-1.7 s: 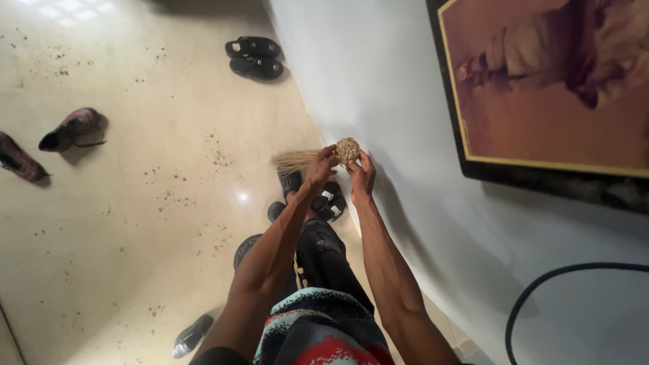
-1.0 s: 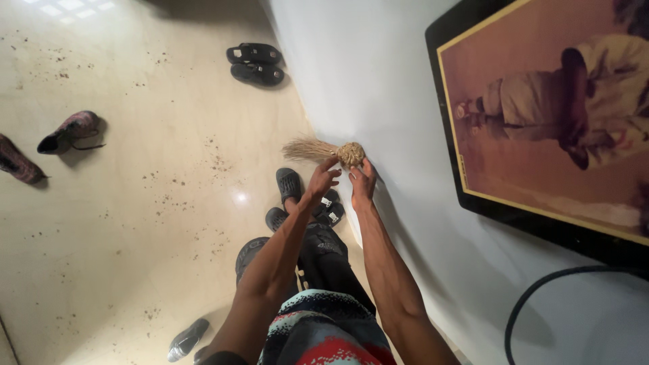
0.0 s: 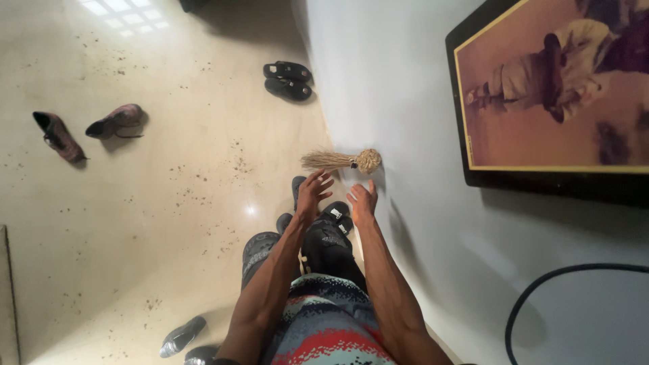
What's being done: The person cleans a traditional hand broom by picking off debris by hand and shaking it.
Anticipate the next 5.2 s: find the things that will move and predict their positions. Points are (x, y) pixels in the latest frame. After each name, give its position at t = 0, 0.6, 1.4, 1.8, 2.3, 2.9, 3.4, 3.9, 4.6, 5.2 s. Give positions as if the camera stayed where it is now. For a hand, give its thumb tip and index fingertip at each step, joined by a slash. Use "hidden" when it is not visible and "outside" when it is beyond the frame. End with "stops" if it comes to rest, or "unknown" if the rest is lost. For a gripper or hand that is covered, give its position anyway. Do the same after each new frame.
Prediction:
left hand: (319, 180)/(322, 170) (259, 187)/(269, 177) (235, 96)/(239, 104) (224, 53)/(229, 62) outside/(200, 9) outside outside/(216, 12) (228, 24)/(230, 38) (271, 76)/(277, 83) (289, 78)/(293, 83)
right hand: (356, 186)/(371, 180) (312, 180)/(323, 168) (270, 94)/(283, 90) (263, 58)/(277, 58) (234, 20)/(253, 25) (229, 21)/(247, 33) (237, 46)/(250, 57) (245, 65)/(253, 73) (281, 95)/(282, 95) (295, 98)/(295, 95)

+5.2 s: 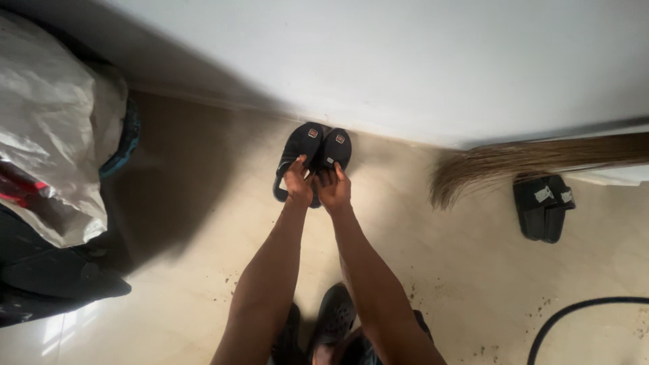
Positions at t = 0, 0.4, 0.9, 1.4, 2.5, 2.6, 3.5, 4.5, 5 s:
black slipper with red emblem: (299, 157) (302, 166) (265, 310) outside outside outside (593, 306) (482, 203) (478, 191)
black slipper with red emblem: (335, 157) (349, 167) (368, 290) (543, 355) outside outside outside (502, 210) (501, 202)
left hand: (298, 159)/(304, 155) (306, 191)/(305, 191) (273, 354)/(279, 334) outside outside outside (559, 334)/(563, 331) (484, 230)/(471, 219) (482, 216)/(467, 203)
right hand: (339, 167)/(333, 163) (344, 192)/(344, 187) (377, 353)/(399, 310) outside outside outside outside/(639, 335) (510, 224)/(495, 219) (511, 211)/(496, 206)

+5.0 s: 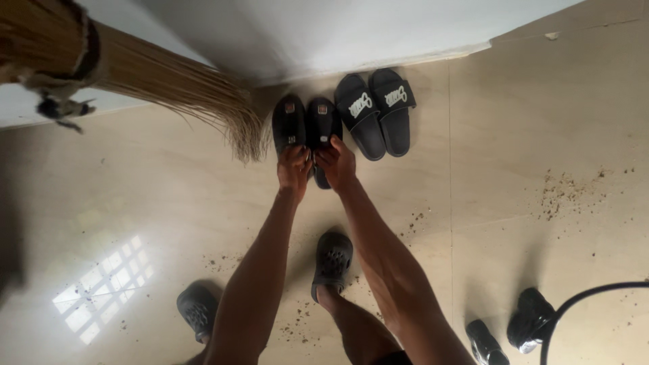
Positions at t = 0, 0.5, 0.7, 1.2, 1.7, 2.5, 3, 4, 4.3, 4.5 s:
straw hand broom: (137, 66) (137, 66) (137, 66) (121, 12) (195, 234) outside outside (162, 239) (162, 185) (147, 242)
black slipper with red emblem: (323, 132) (304, 136) stops
left hand: (301, 157)/(293, 144) (279, 195)/(283, 177) (250, 224)/(260, 194) outside outside/(101, 315) outside outside outside/(198, 341) outside/(199, 347) outside/(203, 342)
right hand: (334, 140)/(330, 136) (330, 181)/(328, 166) (322, 204)/(316, 182) outside (140, 286)/(235, 237) outside outside (247, 301)/(234, 245) (243, 275)/(231, 222) (222, 299)/(209, 245)

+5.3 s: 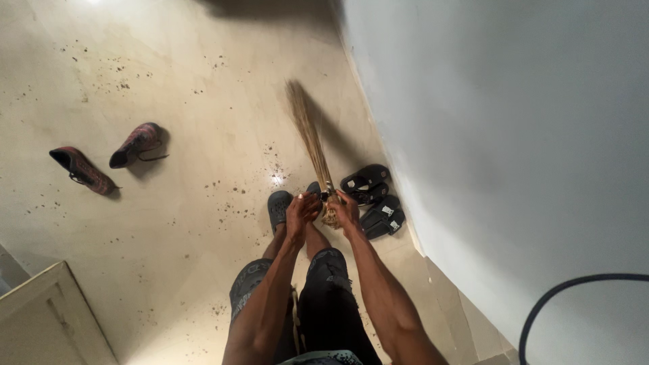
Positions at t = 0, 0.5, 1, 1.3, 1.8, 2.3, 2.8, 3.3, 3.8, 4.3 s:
straw hand broom: (313, 150) (323, 143) (359, 131) (349, 126) (336, 123) (332, 111) (321, 92) (348, 84) (319, 90) (298, 111)
left hand: (299, 196)/(308, 192) (301, 188)/(310, 185) (309, 176)/(319, 172) (309, 175)/(319, 171) (310, 170)/(321, 167) (312, 150)/(321, 147) (303, 123)/(314, 124) (302, 121)/(313, 121) (300, 123)/(312, 123) (295, 130)/(306, 127)
right hand: (329, 205)/(336, 190) (337, 197)/(345, 183) (351, 184)/(362, 172) (353, 180)/(362, 165) (350, 181)/(359, 164) (350, 165)/(357, 149) (343, 149)/(350, 131) (351, 137)/(360, 124) (343, 145)/(349, 127) (333, 156)/(336, 141)

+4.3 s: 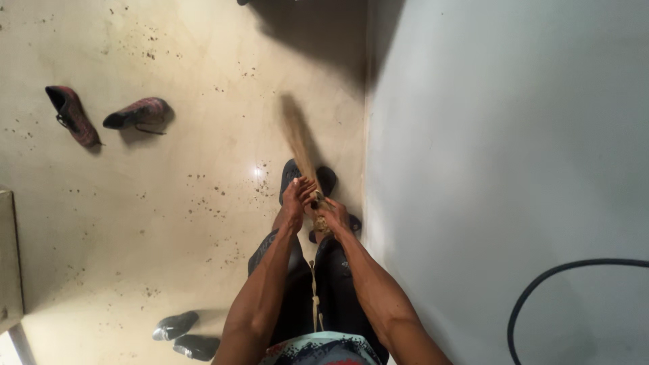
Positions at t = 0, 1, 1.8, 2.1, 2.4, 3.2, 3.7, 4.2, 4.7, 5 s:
straw hand broom: (303, 160) (338, 166) (355, 142) (333, 133) (346, 119) (312, 123) (267, 129) (266, 120) (305, 85) (262, 89)
left hand: (294, 180)/(305, 177) (287, 181)/(297, 177) (296, 167)/(306, 164) (300, 153)/(311, 151) (292, 148)/(304, 146) (268, 146)/(280, 143) (257, 145)/(271, 142) (248, 138)/(262, 134) (240, 129)/(256, 126) (242, 116)/(258, 112)
right hand: (318, 213)/(325, 198) (340, 219)/(348, 203) (349, 192)/(361, 178) (347, 182)/(354, 168) (350, 174)/(359, 160) (325, 177)/(333, 161) (304, 181)/(308, 164) (294, 160)/(300, 147) (320, 131)/(327, 117) (298, 129)/(303, 112)

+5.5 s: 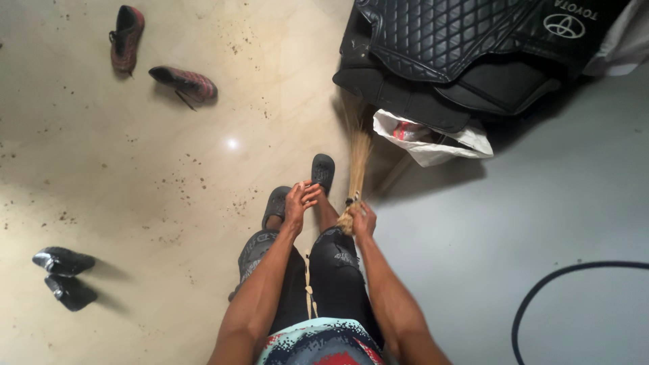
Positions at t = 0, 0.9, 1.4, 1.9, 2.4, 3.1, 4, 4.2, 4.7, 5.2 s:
straw hand broom: (358, 167) (333, 143) (327, 151) (306, 145) (243, 121) (193, 29) outside outside (243, 103) (322, 156)
left hand: (300, 183)/(310, 182) (300, 187)/(310, 183) (304, 208)/(315, 203) (283, 197)/(299, 189) (271, 175)/(277, 165) (262, 98)/(269, 92) (177, 108)/(190, 101) (186, 120)/(200, 110) (283, 155)/(290, 148) (308, 212)/(315, 202)
right hand: (350, 210)/(362, 202) (340, 188)/(349, 175) (335, 201)/(344, 184) (323, 211)/(324, 192) (289, 196)/(289, 175) (285, 143)/(284, 114) (209, 176)/(204, 137) (219, 175)/(214, 142) (293, 201)/(294, 162) (327, 206)/(338, 184)

